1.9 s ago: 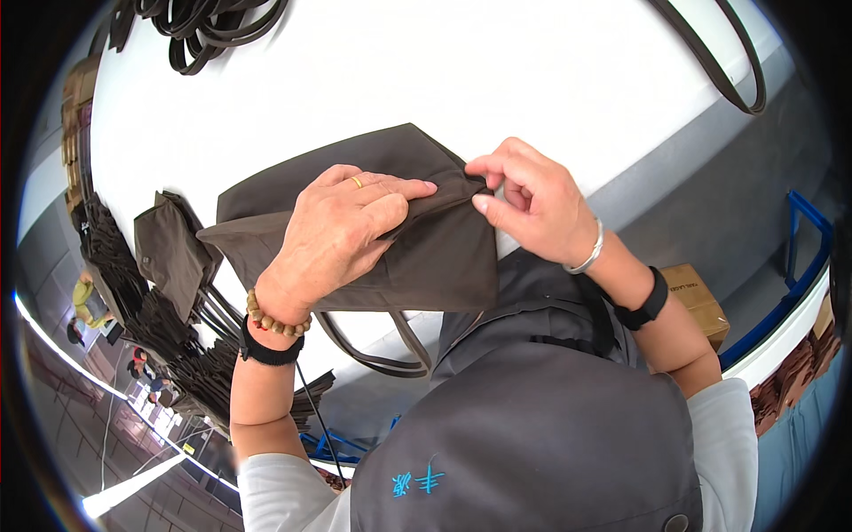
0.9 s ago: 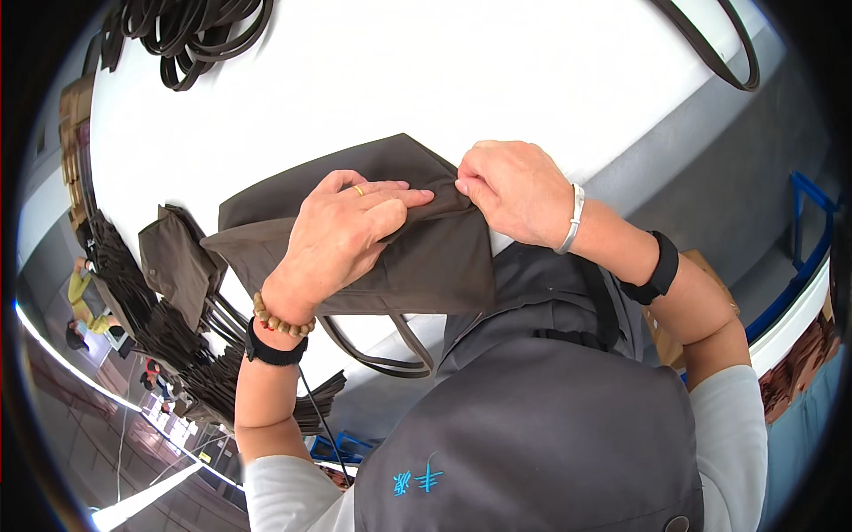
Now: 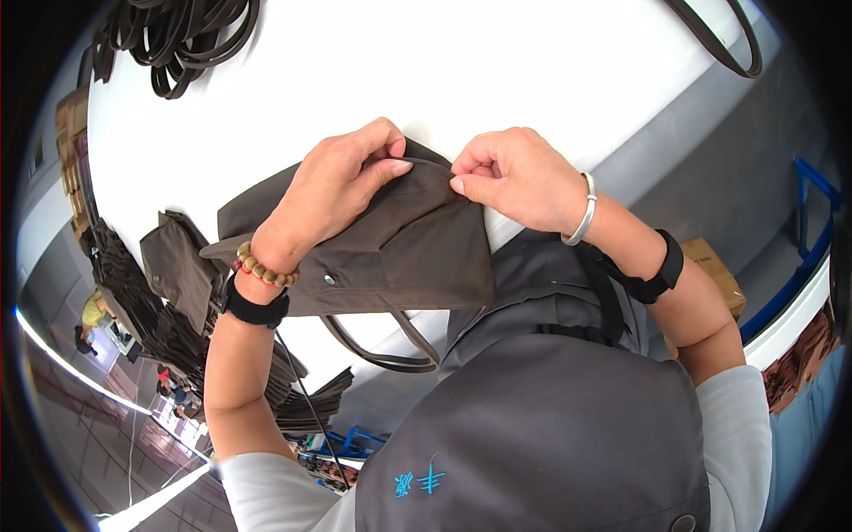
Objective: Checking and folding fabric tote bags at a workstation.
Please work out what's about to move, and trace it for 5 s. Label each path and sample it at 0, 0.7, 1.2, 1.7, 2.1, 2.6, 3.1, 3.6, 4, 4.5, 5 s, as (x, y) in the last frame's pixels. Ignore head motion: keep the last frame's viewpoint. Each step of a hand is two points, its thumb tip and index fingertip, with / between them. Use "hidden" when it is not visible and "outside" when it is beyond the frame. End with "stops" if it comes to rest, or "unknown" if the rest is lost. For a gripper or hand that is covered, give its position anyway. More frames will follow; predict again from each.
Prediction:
left hand: (403, 166)/(389, 156) (388, 175)/(405, 146) (394, 178)/(431, 158) (385, 184)/(402, 139) (384, 152)/(372, 154) (405, 133)/(384, 140) (408, 134)/(378, 140) (393, 125)/(372, 143) (389, 124)/(375, 142) (379, 128)/(372, 145) (389, 130)/(381, 142)
right hand: (460, 183)/(463, 185) (452, 201)/(451, 181) (463, 200)/(463, 173) (460, 192)/(481, 185) (454, 181)/(486, 180) (466, 179)/(485, 183) (467, 192)/(481, 174) (492, 181)/(508, 189) (452, 160)/(460, 151) (423, 161)/(442, 150) (426, 147)/(449, 150)

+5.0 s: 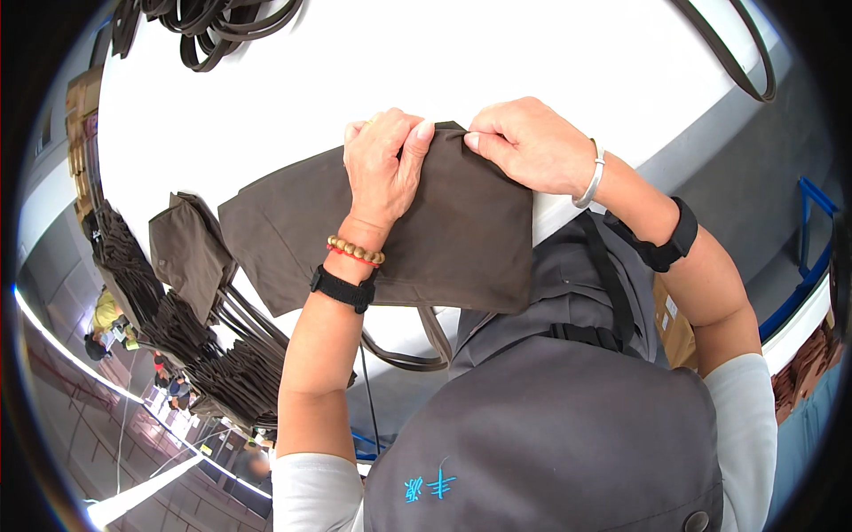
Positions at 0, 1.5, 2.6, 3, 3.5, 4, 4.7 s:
dark brown fabric tote bag: (387, 226) (393, 223) (401, 219) (391, 225) (393, 228) outside (470, 161)
left hand: (436, 123)/(424, 135) (462, 127)/(417, 143) (430, 106)/(412, 115) (445, 109)/(417, 117) (455, 103)/(418, 125) unknown
right hand: (470, 144)/(490, 149) (505, 176)/(525, 178) (466, 207)/(455, 141) (518, 238)/(512, 180) (529, 244)/(540, 218) (732, 340)/(794, 372) (523, 248)/(489, 218)

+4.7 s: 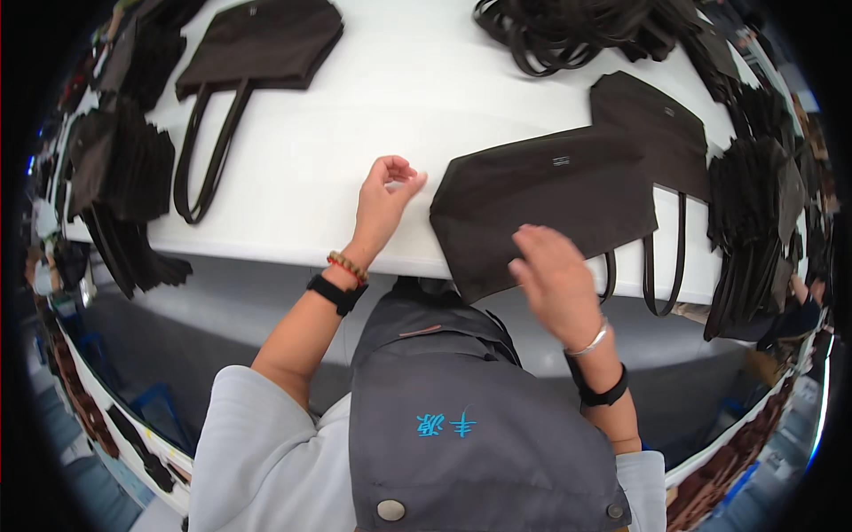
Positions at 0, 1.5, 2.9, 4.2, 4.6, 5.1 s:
dark brown fabric tote bag: (546, 206) (503, 199) (503, 204) stops
left hand: (422, 172)/(411, 166) (441, 218)/(432, 208) (445, 220)/(436, 207) (456, 183)/(449, 170) (454, 179)/(438, 166) (453, 216)/(432, 210)
right hand: (517, 264)/(522, 235) (474, 163)/(479, 166) (468, 173)/(475, 171) (470, 167)/(473, 167) (461, 173)/(472, 171) (462, 174)/(474, 172)

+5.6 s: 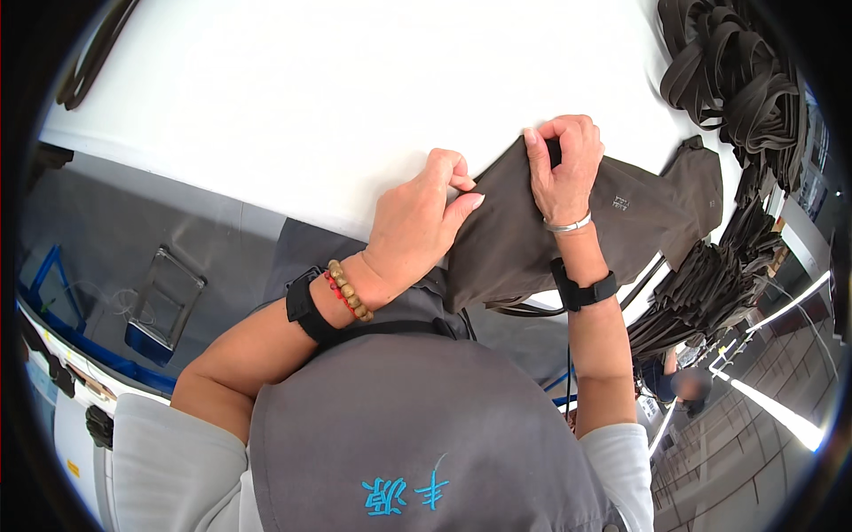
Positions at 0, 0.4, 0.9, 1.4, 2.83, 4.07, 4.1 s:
dark brown fabric tote bag: (554, 223) (551, 224) (581, 234) (572, 232) (524, 160) (511, 150) (509, 149)
left hand: (477, 195)/(455, 169) (470, 197)/(455, 174) (535, 206)/(558, 190) (552, 209)/(602, 172) (538, 136)/(578, 107) (433, 85)/(470, 42) (439, 78)/(476, 38)
right hand: (524, 131)/(542, 133) (517, 132)/(541, 132) (610, 147)/(605, 136) (649, 199)/(677, 195) (590, 108)/(618, 83) (593, 116)/(621, 98) (598, 111)/(626, 95)

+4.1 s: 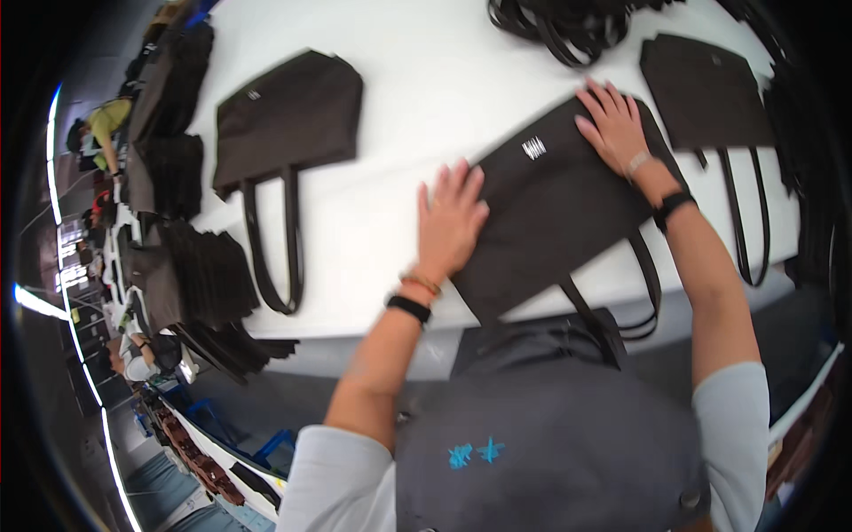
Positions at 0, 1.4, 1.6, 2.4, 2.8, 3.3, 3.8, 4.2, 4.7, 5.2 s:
dark brown fabric tote bag: (556, 206) (559, 196) (571, 190) (561, 196) (564, 197) (555, 191) (556, 190) (555, 191) (553, 188) (545, 190)
left hand: (480, 207)/(474, 171) (515, 189)/(520, 181) (511, 164)/(513, 156) (508, 188)/(509, 176) (516, 258)/(504, 248) (527, 293)/(513, 271) (531, 288)/(518, 277) (499, 294)/(508, 285) (481, 294)/(493, 299) (444, 299)/(441, 294)
right hand: (580, 122)/(579, 91) (689, 351)/(687, 347) (591, 360)/(594, 359) (514, 267)/(500, 267) (530, 283)/(508, 274) (516, 262)/(516, 280) (519, 269)/(508, 266) (506, 293)/(503, 271) (501, 301)/(506, 298) (636, 181)/(644, 188)

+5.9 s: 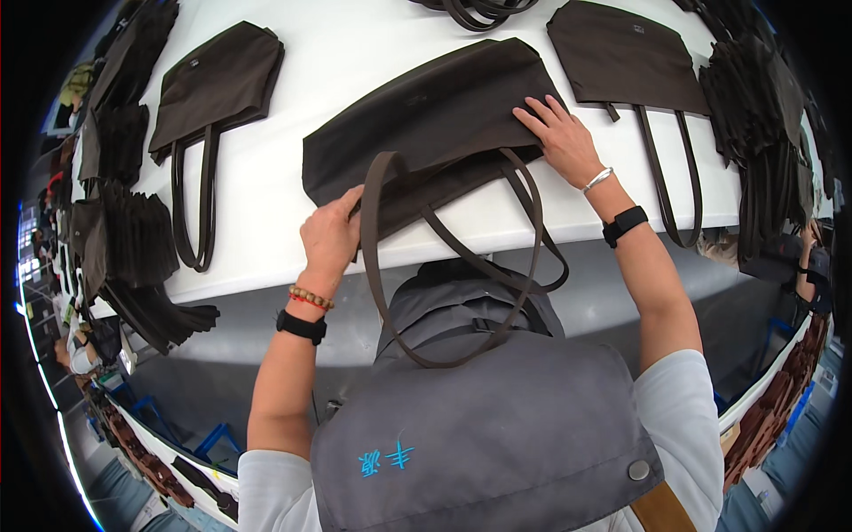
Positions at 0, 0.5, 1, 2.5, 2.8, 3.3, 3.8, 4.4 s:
dark brown fabric tote bag: (429, 137) (361, 152) (371, 185) (379, 186) (371, 189) (357, 185) (359, 180) (369, 173)
left hand: (365, 207)/(361, 183) (232, 166)/(250, 137) (236, 164)/(240, 112) (398, 182)/(405, 141) (390, 181)/(398, 139) (303, 114)/(293, 95) (296, 113)/(292, 115) (298, 117)/(290, 102)
right hand: (540, 135)/(516, 107) (431, 238)/(430, 211) (477, 234)/(482, 178) (450, 210)/(462, 166) (466, 203)/(487, 166) (455, 205)/(465, 167) (476, 172)/(486, 168) (506, 161)/(514, 167)

